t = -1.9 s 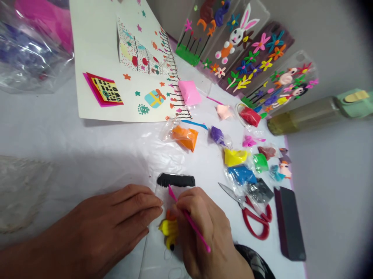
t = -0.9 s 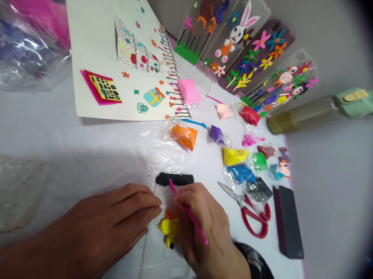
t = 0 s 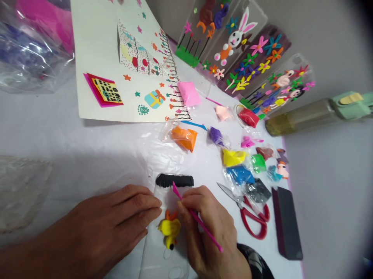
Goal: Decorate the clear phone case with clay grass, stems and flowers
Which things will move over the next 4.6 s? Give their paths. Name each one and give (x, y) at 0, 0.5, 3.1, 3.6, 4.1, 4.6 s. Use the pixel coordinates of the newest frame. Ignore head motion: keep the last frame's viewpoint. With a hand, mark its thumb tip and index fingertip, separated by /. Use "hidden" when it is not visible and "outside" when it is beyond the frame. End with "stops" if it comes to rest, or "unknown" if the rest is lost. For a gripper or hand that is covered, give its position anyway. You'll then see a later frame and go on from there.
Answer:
pink sculpting tool: (196, 216) (189, 214) (196, 206) (190, 206) (188, 206) (202, 209)
left hand: (140, 224)/(168, 226) (144, 218)/(165, 217) (144, 222)/(170, 210) (141, 219)/(171, 208) (152, 230)/(172, 211) (154, 230)/(172, 209)
right hand: (189, 207)/(179, 216) (190, 205)/(177, 216) (194, 199)/(182, 205) (192, 200)/(178, 209) (193, 205)/(181, 213) (198, 202)/(189, 209)

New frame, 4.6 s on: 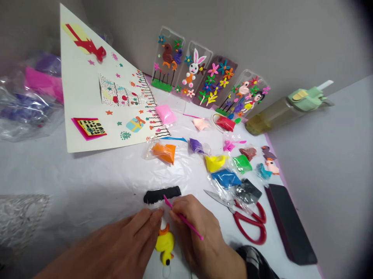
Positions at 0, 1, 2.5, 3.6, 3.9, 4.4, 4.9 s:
pink sculpting tool: (182, 218) (176, 220) (179, 218) (182, 215) (181, 215) (194, 215) (183, 214)
right hand: (178, 211)/(170, 219) (181, 217)/(169, 229) (182, 213)/(171, 228) (188, 215)/(173, 222) (187, 216)/(173, 223) (191, 210)/(182, 220) (190, 213)/(176, 220)

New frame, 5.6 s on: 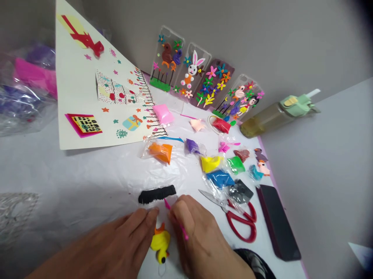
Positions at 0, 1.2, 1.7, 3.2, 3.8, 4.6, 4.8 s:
pink sculpting tool: (176, 219) (175, 215) (189, 211) (187, 212) (179, 213) (187, 210) (185, 208)
left hand: (149, 249)/(159, 225) (150, 245)/(159, 223) (149, 245)/(160, 225) (140, 255)/(158, 232) (141, 249)/(160, 230) (149, 248)/(162, 224) (146, 243)/(162, 224)
right hand: (190, 224)/(173, 230) (188, 216)/(170, 225) (188, 206)/(180, 218) (188, 205)/(177, 216) (193, 210)/(174, 222) (189, 204)/(181, 217) (189, 203)/(180, 220)

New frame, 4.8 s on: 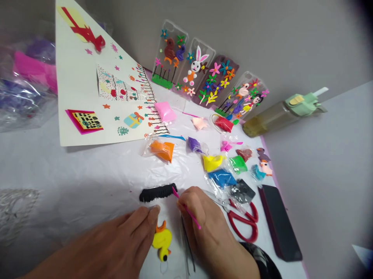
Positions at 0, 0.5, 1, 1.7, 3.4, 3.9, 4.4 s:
pink sculpting tool: (186, 208) (181, 211) (193, 211) (187, 209) (198, 206) (193, 204) (197, 205)
left hand: (147, 241)/(162, 222) (140, 256)/(160, 233) (156, 247)/(162, 223) (144, 262)/(160, 232) (143, 249)/(161, 233) (149, 245)/(163, 226) (141, 253)/(161, 229)
right hand: (191, 203)/(182, 219) (196, 211)/(177, 222) (201, 212)/(186, 221) (199, 209)/(183, 222) (199, 203)/(190, 215) (197, 202)/(186, 213) (196, 201)/(188, 211)

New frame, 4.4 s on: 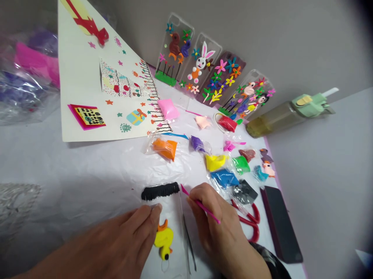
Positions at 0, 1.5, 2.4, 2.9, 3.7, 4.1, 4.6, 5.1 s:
pink sculpting tool: (200, 205) (214, 259) hidden hidden hidden hidden hidden hidden
clear phone case with yellow clay duck and black strip: (164, 239) (164, 239) outside outside outside outside outside outside
left hand: (141, 250)/(162, 227) (140, 231)/(137, 193) (138, 277)/(143, 217) outside/(137, 244) outside/(125, 255) unknown
right hand: (198, 201)/(190, 211) (213, 214)/(195, 192) outside outside outside outside outside outside

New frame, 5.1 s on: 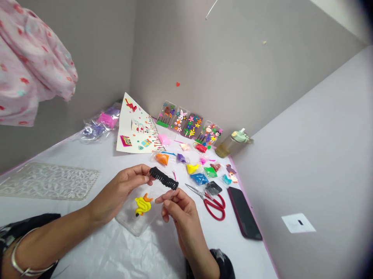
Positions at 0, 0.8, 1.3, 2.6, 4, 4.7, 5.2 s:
small bag of teal clay: (227, 180) (227, 180) (227, 180) (227, 180) (227, 180) (225, 178) (192, 182)
left hand: (155, 177)/(154, 178) (154, 177)/(155, 180) (154, 177)/(152, 181) (164, 185)/(160, 162) (152, 165)/(148, 166) (151, 159)/(147, 149) (173, 184)/(172, 177)
right hand: (162, 199)/(163, 201) (162, 199)/(163, 202) (161, 200)/(162, 202) (157, 201)/(159, 202) (206, 187)/(204, 186) (217, 175)/(221, 171) (202, 177)/(196, 177)

